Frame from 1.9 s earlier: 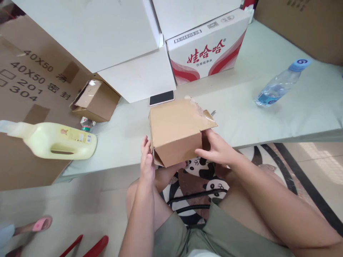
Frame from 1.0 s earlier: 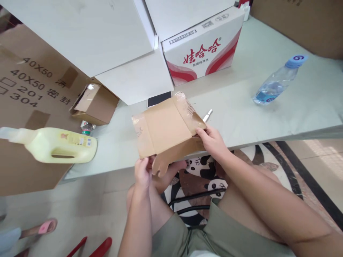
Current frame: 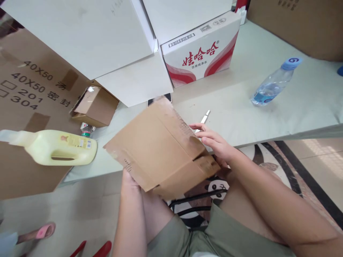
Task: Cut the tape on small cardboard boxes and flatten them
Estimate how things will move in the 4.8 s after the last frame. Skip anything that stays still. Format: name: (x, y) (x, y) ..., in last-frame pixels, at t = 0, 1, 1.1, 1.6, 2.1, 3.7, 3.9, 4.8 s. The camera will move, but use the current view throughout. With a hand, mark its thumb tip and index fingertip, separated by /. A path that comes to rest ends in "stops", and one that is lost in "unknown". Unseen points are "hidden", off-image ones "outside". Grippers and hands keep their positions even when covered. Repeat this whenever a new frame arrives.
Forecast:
small brown cardboard box: (160, 150) (156, 138) (160, 137) (211, 80) (249, 37) stops
small brown cardboard box: (96, 106) (96, 106) (96, 106) (96, 106) (96, 106) hidden (162, 139) (137, 129)
left hand: (135, 149)/(141, 152) (136, 148)/(139, 143) (136, 144)/(140, 139) (161, 146)/(160, 141) (160, 146)/(160, 141) (123, 161)/(117, 154) (134, 146)/(124, 135) (124, 144)/(128, 138)
right hand: (199, 139)/(189, 143) (198, 135)/(190, 136) (190, 140)/(190, 139) unknown

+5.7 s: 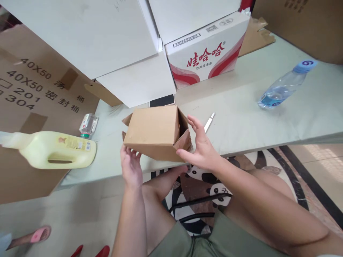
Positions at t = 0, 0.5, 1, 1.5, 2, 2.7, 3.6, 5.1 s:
white utility knife: (208, 124) (208, 124) (208, 124) (208, 124) (208, 124) (195, 134) (187, 136) (191, 137)
left hand: (127, 152)/(129, 141) (136, 133)/(138, 124) (137, 136)/(141, 127) (153, 124)/(155, 111) (153, 122)/(155, 110) (153, 118)/(155, 107) (146, 128)/(149, 115) (161, 134)/(158, 117)
right hand: (177, 150)/(185, 116) (177, 148)/(176, 123) (176, 149)/(174, 128) (180, 143)/(177, 121) (195, 136)/(196, 135) (197, 131)/(187, 130) (191, 142)/(185, 137) (194, 143)/(190, 143)

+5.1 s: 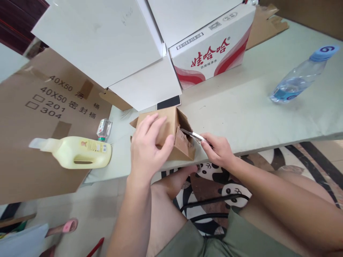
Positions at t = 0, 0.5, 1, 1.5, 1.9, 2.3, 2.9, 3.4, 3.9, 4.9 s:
white utility knife: (198, 137) (202, 136) (199, 140) (199, 148) (200, 144) (200, 144) (202, 142) (201, 144) (206, 136) (208, 133)
left hand: (168, 135)/(165, 119) (166, 138)/(175, 130) (182, 136)/(180, 140) (181, 136)/(183, 140) (183, 135)/(184, 137) (183, 135)/(184, 137) (183, 132)/(185, 135) (186, 136)/(187, 137) (159, 130)/(161, 132) unknown
right hand: (201, 142)/(197, 142) (204, 141)/(199, 141) (202, 144)/(195, 141) (199, 155)/(191, 140) (202, 150)/(194, 142) (203, 151)/(195, 141) (205, 149)/(198, 142) (204, 152)/(195, 141) (210, 145)/(198, 140) (207, 139)/(202, 141)

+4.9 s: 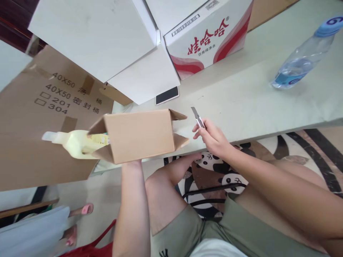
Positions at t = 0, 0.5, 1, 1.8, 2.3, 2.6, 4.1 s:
small brown cardboard box: hidden hidden (176, 129) (174, 126) (162, 140) (162, 143) (260, 16)
white utility knife: (200, 123) (211, 107) (225, 106) stops
right hand: (199, 129)/(195, 130) (201, 126)/(199, 117) (191, 141)/(191, 123) (198, 121)/(197, 129) (203, 131)/(206, 141) (202, 122)/(198, 122) (262, 1)/outside

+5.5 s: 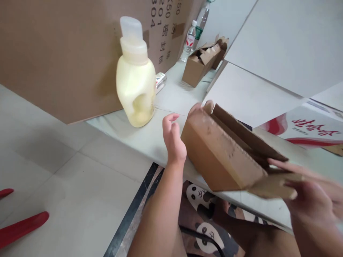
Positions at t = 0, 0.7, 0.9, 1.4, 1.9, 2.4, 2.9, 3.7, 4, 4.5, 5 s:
small brown cardboard box: (228, 151) (232, 162) (228, 160) (221, 156) (215, 148) (218, 133) (229, 142) (234, 148) (232, 148) (230, 148) (229, 148)
left hand: (174, 120)/(180, 120) (240, 145)/(231, 144) (236, 145)/(233, 140) (220, 138)/(223, 133) (222, 137)/(222, 131) (211, 132)/(209, 134) (221, 138)/(217, 145) (230, 148)/(221, 140) (228, 146)/(218, 137) (235, 145)/(223, 136) (237, 146)/(226, 140)
right hand: (287, 173)/(273, 184) (305, 178)/(308, 187) (286, 174)/(316, 166) (293, 181)/(288, 167) (259, 171)/(254, 164) (278, 190)/(274, 161) (282, 187)/(286, 158) (282, 181)/(271, 161) (282, 179)/(270, 160) (277, 178)/(264, 160) (277, 178)/(262, 160)

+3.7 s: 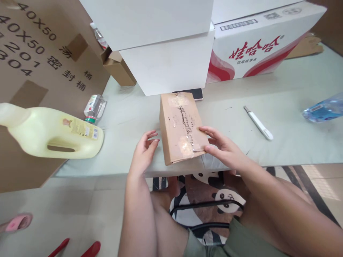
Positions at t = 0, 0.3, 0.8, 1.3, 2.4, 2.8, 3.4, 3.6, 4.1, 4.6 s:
small brown cardboard box: (181, 128) (181, 129) (180, 129) (179, 129) (166, 130) (165, 131) (176, 129) stops
white utility knife: (259, 124) (259, 124) (259, 124) (259, 124) (259, 124) (242, 120) (266, 126) (241, 161) (221, 169) (247, 173)
left hand: (158, 139)/(156, 132) (156, 138)/(153, 131) (151, 137)/(147, 132) (150, 138)/(151, 134) (152, 144)/(148, 130) (152, 145)/(149, 131) (169, 148)/(179, 144) (171, 148)/(178, 142) (171, 149)/(177, 142) (167, 145)/(172, 141)
right hand: (203, 146)/(196, 130) (203, 144)/(197, 129) (202, 144)/(196, 129) (201, 145)/(196, 130) (218, 130)/(223, 121) (239, 124)/(241, 117) (224, 127)/(217, 121) (208, 144)/(206, 148) (194, 151)/(195, 151) (209, 155)/(209, 162)

